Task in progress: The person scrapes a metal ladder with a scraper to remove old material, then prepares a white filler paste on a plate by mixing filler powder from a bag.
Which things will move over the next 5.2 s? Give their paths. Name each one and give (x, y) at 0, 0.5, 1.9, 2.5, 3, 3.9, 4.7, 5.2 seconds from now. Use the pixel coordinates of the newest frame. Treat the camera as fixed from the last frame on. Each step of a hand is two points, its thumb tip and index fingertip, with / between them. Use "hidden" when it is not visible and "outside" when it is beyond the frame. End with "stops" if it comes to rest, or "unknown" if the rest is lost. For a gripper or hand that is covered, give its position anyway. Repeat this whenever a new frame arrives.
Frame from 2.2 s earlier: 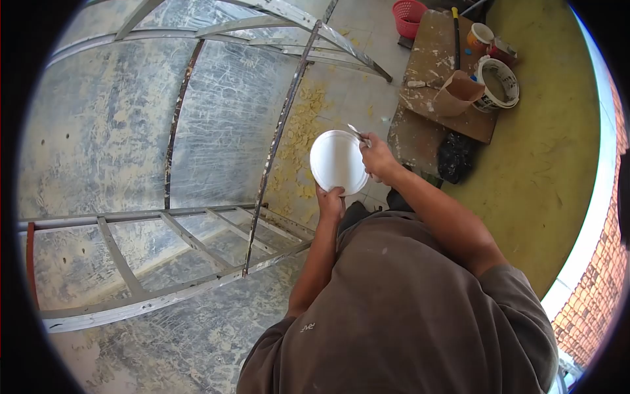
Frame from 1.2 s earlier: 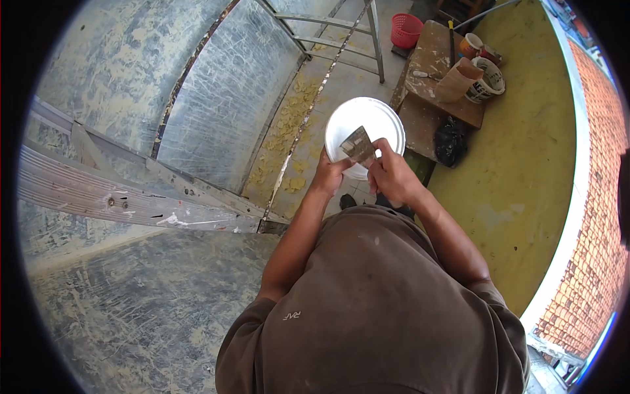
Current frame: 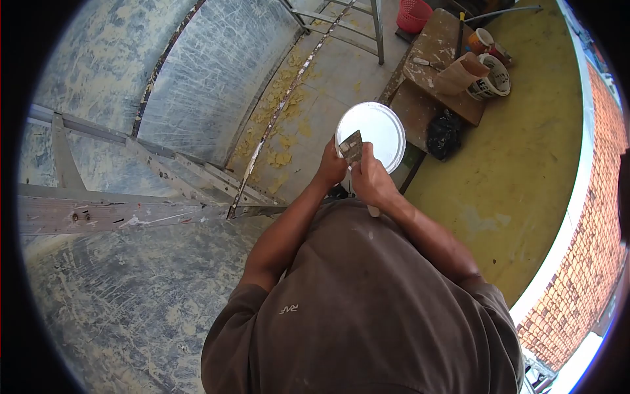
white round plastic plate: (370, 138) (355, 155) (348, 124) (346, 122) (349, 127) (345, 125) (333, 139) (368, 124)
metal scraper with wooden handle: (356, 161) (349, 153) (341, 140) (334, 143) (340, 129) (331, 138) (398, 111) (355, 138)
left hand: (356, 149)/(355, 132) (339, 157)/(341, 149) (336, 143)/(334, 116) (331, 135)/(329, 110) (338, 144)/(339, 120) (330, 135)/(331, 120) (323, 145)/(320, 133) (350, 135)/(348, 114)
right hand: (356, 164)/(362, 152) (343, 150)/(344, 151) (342, 149)/(346, 108) (332, 150)/(339, 119) (337, 126)/(344, 118) (329, 143)/(335, 128) (391, 108)/(393, 107) (351, 146)/(359, 129)

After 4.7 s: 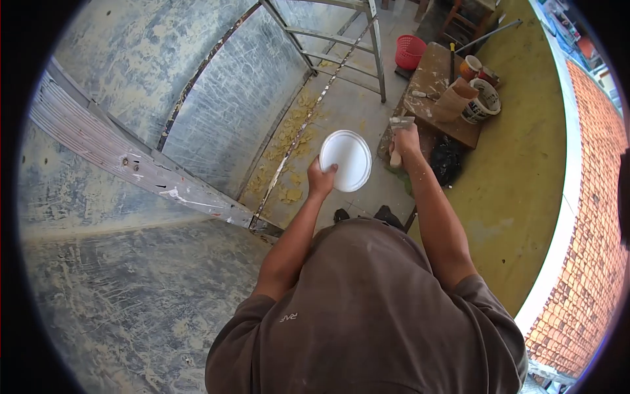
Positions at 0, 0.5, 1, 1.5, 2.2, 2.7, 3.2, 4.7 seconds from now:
white round plastic plate: (345, 161) (376, 144) (363, 154) (361, 134) (354, 154) (387, 151) (389, 127) (388, 161)
metal scraper with wooden handle: (401, 134) (366, 154) (374, 135) (351, 148) (441, 119) (420, 101) (385, 135) (421, 129)
left hand: (337, 166)/(334, 156) (361, 154)/(359, 137) (352, 162)/(352, 147) (343, 147)/(347, 134) (345, 165)/(344, 155) (374, 159)/(377, 143) (378, 144)/(375, 116) (376, 174)/(376, 155)
right hand: (395, 132)/(396, 131) (363, 160)/(369, 147) (371, 125)/(367, 128) (348, 151)/(353, 135) (435, 115)/(438, 116) (414, 105)/(425, 96) (386, 137)/(394, 117) (421, 127)/(428, 126)

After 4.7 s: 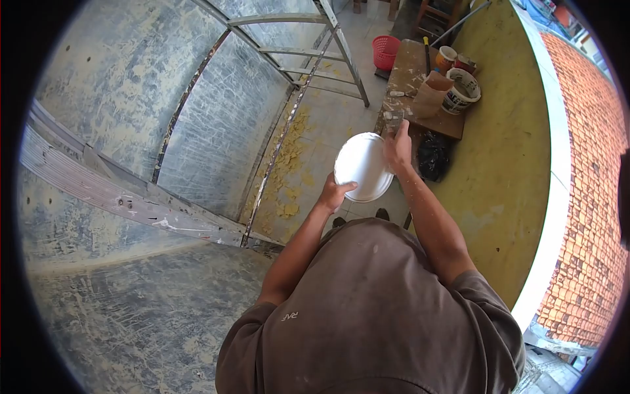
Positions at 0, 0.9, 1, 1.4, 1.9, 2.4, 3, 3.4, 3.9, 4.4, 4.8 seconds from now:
white round plastic plate: (364, 167) (353, 152) (353, 159) (362, 163) (392, 116) (398, 86) (390, 75) (385, 87) (385, 87) (388, 77) (387, 80)
metal scraper with wooden handle: (394, 130) (345, 152) (351, 146) (423, 141) (388, 107) (417, 60) (390, 79) (387, 75) (412, 72) (400, 60) (392, 70)
left hand: (353, 181)/(353, 163) (342, 166)/(344, 147) (341, 167)/(343, 149) (352, 172)/(353, 156) (376, 118)/(376, 104) (389, 92)/(388, 92) (385, 90)/(379, 74) (381, 98)/(375, 79) (382, 101)/(374, 86) (390, 90)/(385, 79) (387, 95)/(381, 79)
right hand: (393, 129)/(400, 126) (342, 153)/(345, 150) (344, 144)/(347, 150) (416, 135)/(413, 136) (390, 106)/(390, 105) (412, 60)/(418, 59) (390, 74)/(390, 70) (384, 69)/(384, 74) (409, 69)/(413, 70) (401, 60)/(401, 55) (389, 69)/(390, 70)

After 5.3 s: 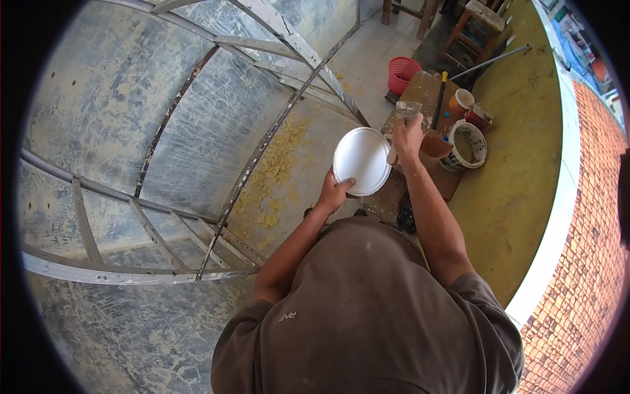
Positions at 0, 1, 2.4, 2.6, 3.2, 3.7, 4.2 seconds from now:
white round plastic plate: (362, 162) (369, 153) (370, 147) (371, 143) (368, 156) (374, 159) (379, 157)
metal scraper with wooden handle: (406, 121) (364, 164) (406, 162) (388, 205) (455, 166) (434, 157) hidden
brown paper bag of filler powder: (434, 148) (434, 148) (434, 148) (434, 148) (434, 148) (422, 148) (424, 160)
left hand: (355, 180)/(351, 161) (358, 169)/(359, 153) (364, 137)/(363, 139) (365, 137)/(365, 137) (358, 156)/(357, 154) (364, 162)/(362, 158) (370, 164)/(370, 159)
right hand: (401, 120)/(406, 120) (362, 164)/(364, 153) (398, 185)/(409, 163) (388, 220)/(394, 202) (451, 171)/(451, 174) (434, 151)/(437, 156) (433, 170)/(430, 163)

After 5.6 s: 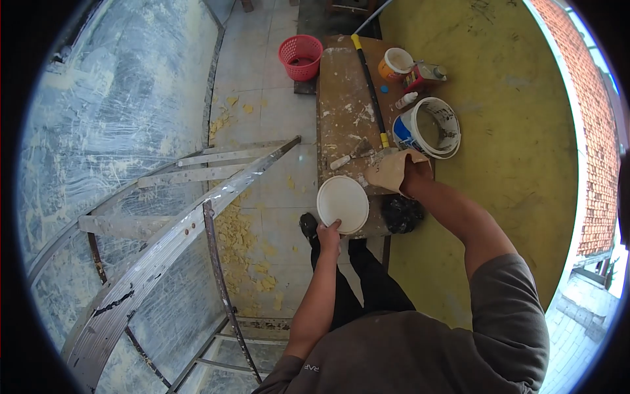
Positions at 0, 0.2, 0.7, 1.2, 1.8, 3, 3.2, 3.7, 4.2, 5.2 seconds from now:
white round plastic plate: (343, 205) (348, 201) (352, 197) (354, 195) (352, 194) (365, 200) (363, 200) (389, 221) (388, 246) (380, 253)
metal scraper with wooden handle: hidden hidden hidden hidden hidden (440, 169) (447, 169) (436, 205) (426, 246) (431, 286)
brown paper bag of filler powder: (393, 170) (392, 167) (397, 170) (398, 174) (404, 173) (423, 178) stops
left hand: (339, 220)/(333, 212) (345, 214)/(339, 208) (352, 210)/(348, 204) (353, 208)/(349, 203) (350, 210)/(343, 201) (358, 227)/(347, 205) (360, 228)/(347, 205) (374, 255)/(366, 223) (366, 287)/(361, 239) (357, 306)/(352, 247)
right hand: (395, 176)/(393, 159) (405, 170)/(406, 147) (398, 172)/(399, 154) (394, 184)/(393, 173) (418, 185)/(415, 177) (452, 172)/(448, 172) (460, 171)/(456, 173) (453, 202)/(453, 204) (449, 250)/(444, 242) (447, 295)/(449, 283)

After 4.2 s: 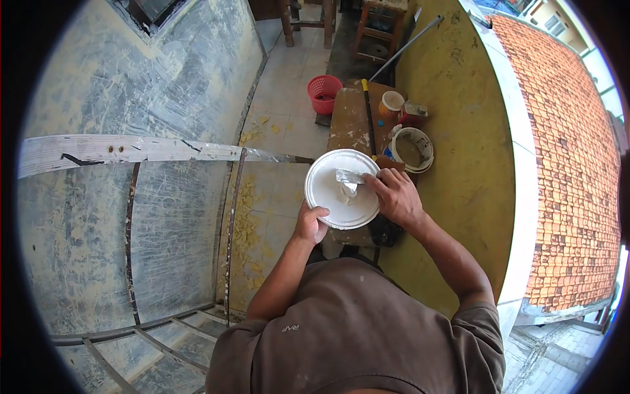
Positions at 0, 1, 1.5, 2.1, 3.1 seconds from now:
white round plastic plate: (344, 189) (333, 179) (332, 184) (312, 184) (299, 197)
metal scraper with wooden handle: (360, 178) (360, 197) (359, 187) (406, 181) (376, 129)
brown paper bag of filler powder: (388, 165) (388, 165) (388, 165) (388, 165) (366, 146)
left hand: (325, 212)/(328, 185) (316, 213)/(319, 177) (311, 218)/(315, 183) (295, 217)/(298, 185) (289, 223)/(287, 200)
right hand: (378, 187)/(371, 176) (372, 207)/(374, 200) (375, 204)/(369, 189) (394, 190)/(399, 182) (385, 134)/(381, 128)

